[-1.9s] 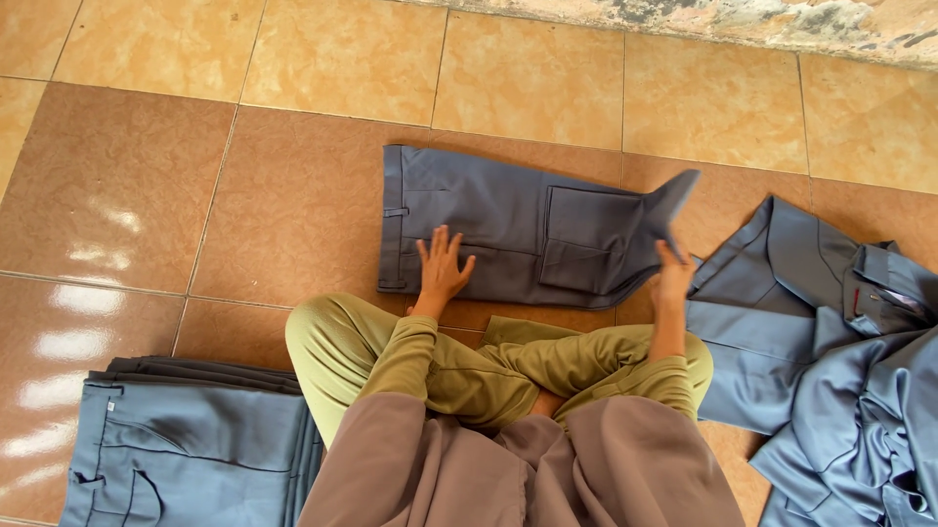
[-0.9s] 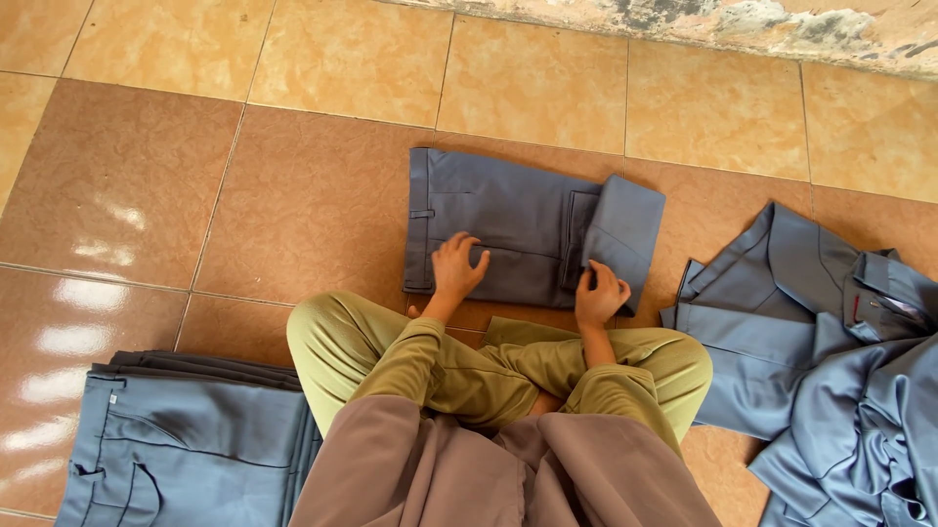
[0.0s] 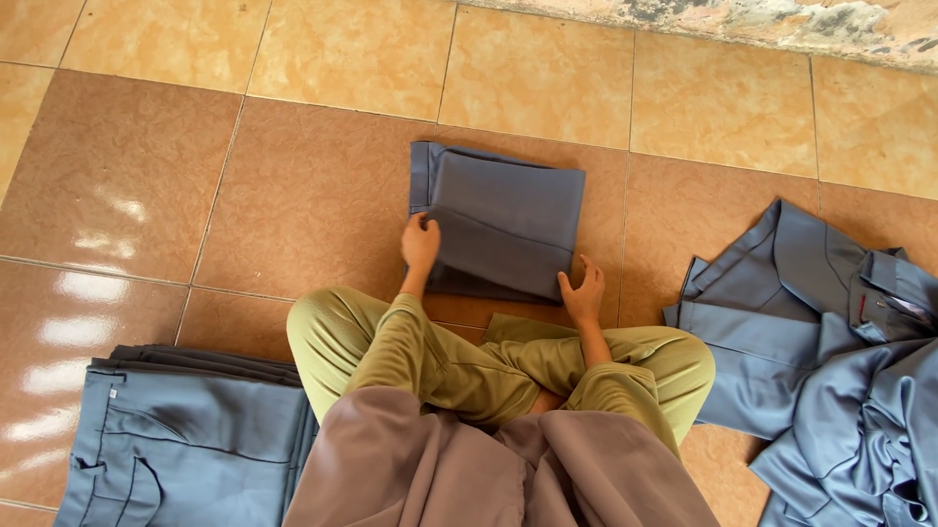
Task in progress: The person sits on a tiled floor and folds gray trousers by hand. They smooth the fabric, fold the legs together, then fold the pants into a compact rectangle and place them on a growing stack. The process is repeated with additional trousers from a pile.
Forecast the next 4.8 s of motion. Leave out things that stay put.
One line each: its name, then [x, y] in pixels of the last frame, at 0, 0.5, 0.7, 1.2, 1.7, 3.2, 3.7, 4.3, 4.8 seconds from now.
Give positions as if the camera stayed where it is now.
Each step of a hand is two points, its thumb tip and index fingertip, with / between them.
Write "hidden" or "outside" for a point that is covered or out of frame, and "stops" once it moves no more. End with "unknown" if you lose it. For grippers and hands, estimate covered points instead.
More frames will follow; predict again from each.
gray trousers: [498, 222] [484, 218] [486, 216] [487, 204] [497, 200] [512, 227] stops
left hand: [430, 223]/[426, 215] [490, 288]/[473, 258] [480, 300]/[479, 257] [488, 262]/[480, 241] [483, 279]/[485, 254] [472, 272]/[450, 265] [459, 260]/[448, 253] [450, 264]/[434, 257] [451, 264]/[437, 250]
right hand: [560, 272]/[582, 255] [559, 280]/[548, 261] [549, 280]/[545, 274] [550, 280]/[546, 252] [531, 274]/[528, 264] [543, 284]/[549, 277] [546, 277]/[554, 276] [562, 273]/[566, 276] [544, 262]/[567, 253]

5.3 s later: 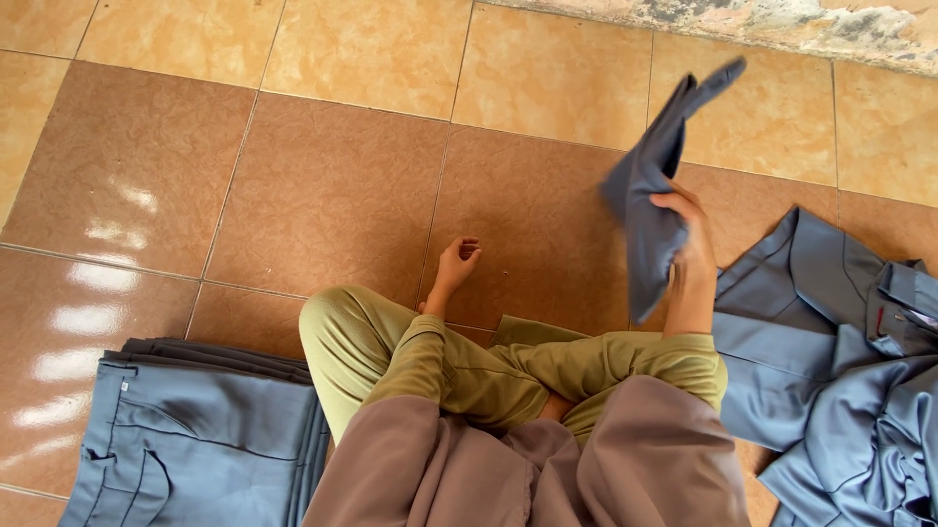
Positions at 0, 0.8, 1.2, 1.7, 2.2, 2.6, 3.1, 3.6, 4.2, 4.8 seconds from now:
gray trousers: [657, 198] [535, 216] [536, 217] [534, 215] [532, 213] [532, 212] [535, 212] [533, 213] [532, 232] [537, 238]
left hand: [479, 250]/[476, 240] [470, 258]/[458, 250] [469, 268]/[461, 270] [467, 275]/[453, 271] [466, 275]/[455, 274] [461, 274]/[456, 277] [461, 247]/[454, 249] [462, 249]/[449, 250] [482, 252]/[460, 242] [476, 220]/[465, 220]
right hand: [646, 194]/[653, 173] [571, 261]/[575, 250] [594, 271]/[609, 262] [606, 272]/[617, 275] [602, 286]/[598, 278] [599, 287]/[607, 280] [599, 267]/[598, 270] [588, 268]/[600, 272] [573, 272]/[595, 268] [586, 242]/[587, 237]

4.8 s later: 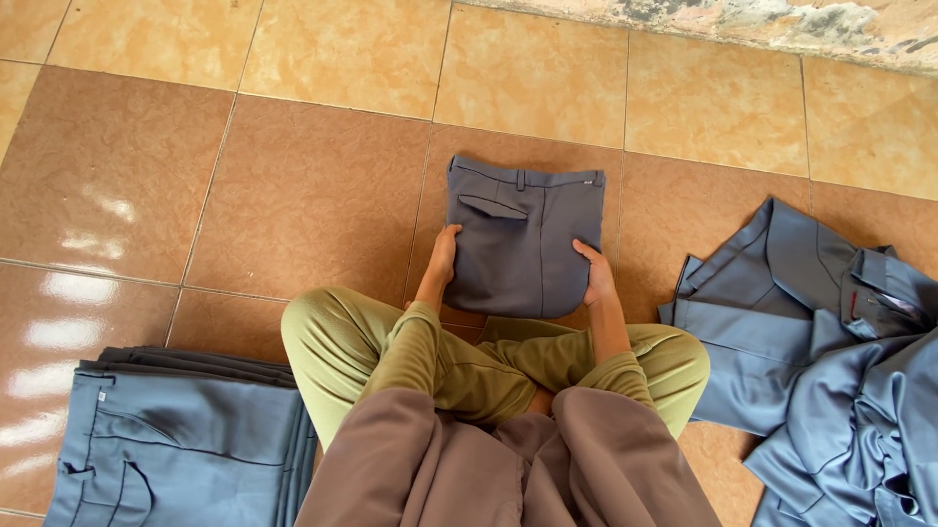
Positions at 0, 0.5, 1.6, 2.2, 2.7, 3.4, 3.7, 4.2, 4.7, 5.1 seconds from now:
gray trousers: [523, 239] [502, 224] [121, 478] [177, 470] [166, 484] [170, 470] stops
left hand: [463, 222]/[451, 223] [401, 230]/[398, 225] outside outside outside [197, 481]/[157, 492] [193, 485]/[155, 496] [164, 437]/[109, 439] [223, 340]/[166, 319] [359, 271]/[320, 235]
right hand: [572, 242]/[572, 236] [584, 233]/[581, 218] [127, 391]/[113, 367] [233, 411]/[251, 390] [182, 449]/[147, 410] [184, 479]/[156, 444] [182, 482]/[154, 446] [158, 439]/[115, 413] [233, 325]/[218, 272] [380, 269]/[388, 214]

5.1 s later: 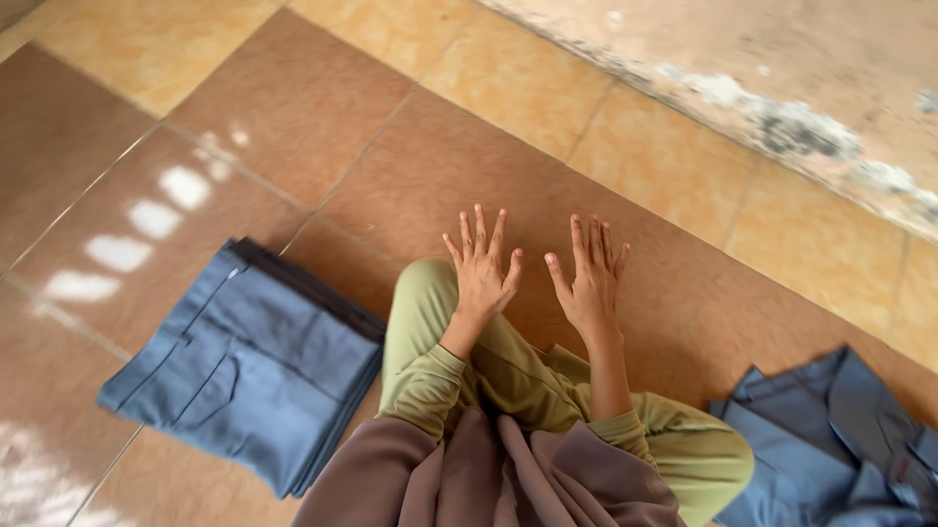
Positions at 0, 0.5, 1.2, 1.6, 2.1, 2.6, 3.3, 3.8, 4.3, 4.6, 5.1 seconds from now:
left hand: [519, 254]/[504, 213] [673, 303]/[677, 260] [822, 487]/[848, 450] outside/[810, 516] outside/[804, 507] outside/[800, 498] [750, 511]/[767, 513] [801, 520]/[808, 512] [717, 464]/[719, 477] [737, 488]/[740, 490] outside/[771, 500]
right hand: [548, 258]/[574, 217] [709, 323]/[757, 298] [870, 519]/outside outside outside outside outside outside outside outside outside

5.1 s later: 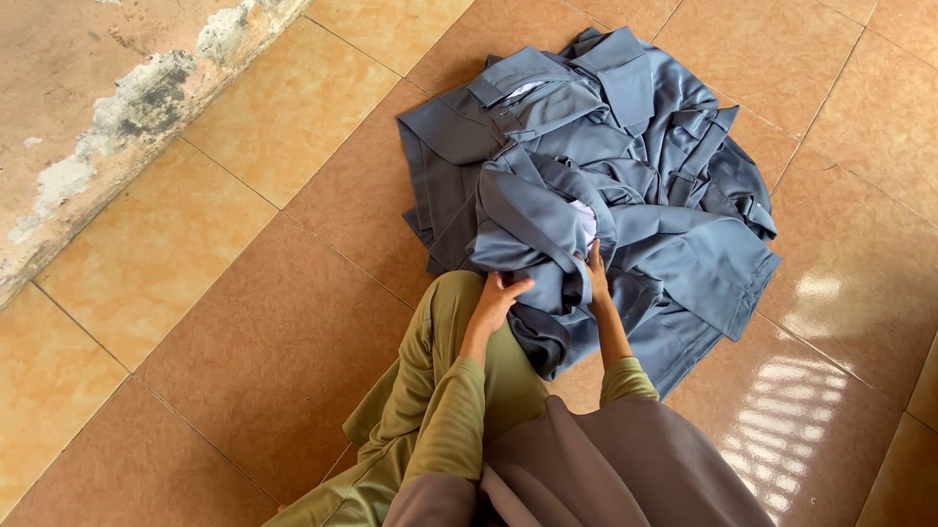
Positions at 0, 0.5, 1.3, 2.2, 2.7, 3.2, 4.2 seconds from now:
gray trousers: [545, 242] [560, 234] [324, 243] [240, 382] [247, 370] [226, 396] [231, 387]
left hand: [533, 286]/[503, 257] [546, 301]/[523, 261] [351, 318]/[305, 322] [253, 425]/[214, 438] [287, 420]/[270, 409] [337, 403]/[288, 383] [229, 462]/[232, 446]
right hand: [577, 255]/[599, 236] [568, 257]/[577, 242] [395, 249]/[407, 245] [337, 338]/[332, 325] [331, 347]/[334, 337] [324, 394]/[316, 391] [316, 305]/[323, 300]

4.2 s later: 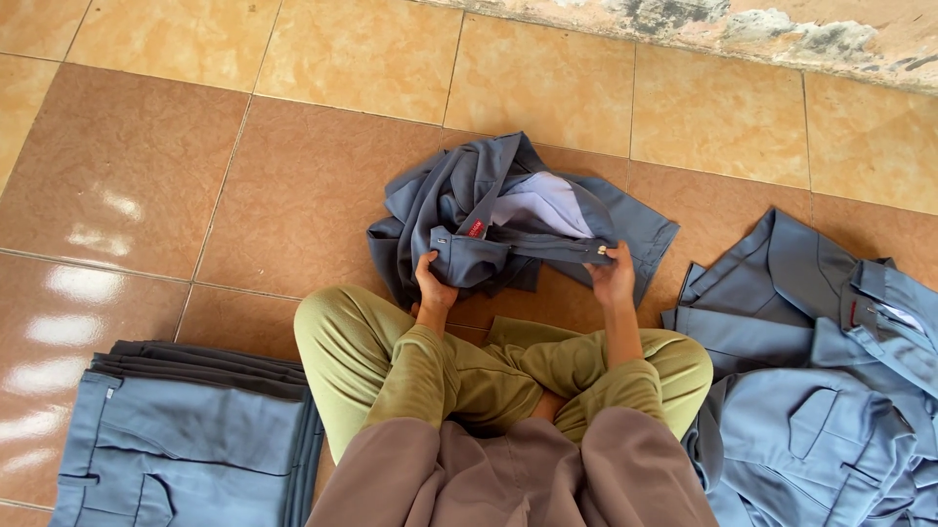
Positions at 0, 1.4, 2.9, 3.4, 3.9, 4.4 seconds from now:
gray trousers: [506, 220] [531, 240] [467, 216] [447, 207] [601, 152] [538, 213]
left hand: [438, 250]/[441, 242] [475, 253]/[471, 245] [417, 171]/[422, 176] [390, 160]/[405, 155] [349, 133]/[371, 105] [421, 228]/[382, 227]
right hand: [606, 248]/[613, 251] [622, 282]/[625, 279] [497, 253]/[494, 257] [475, 303]/[485, 292] [791, 161]/[808, 139] [588, 277]/[593, 281]

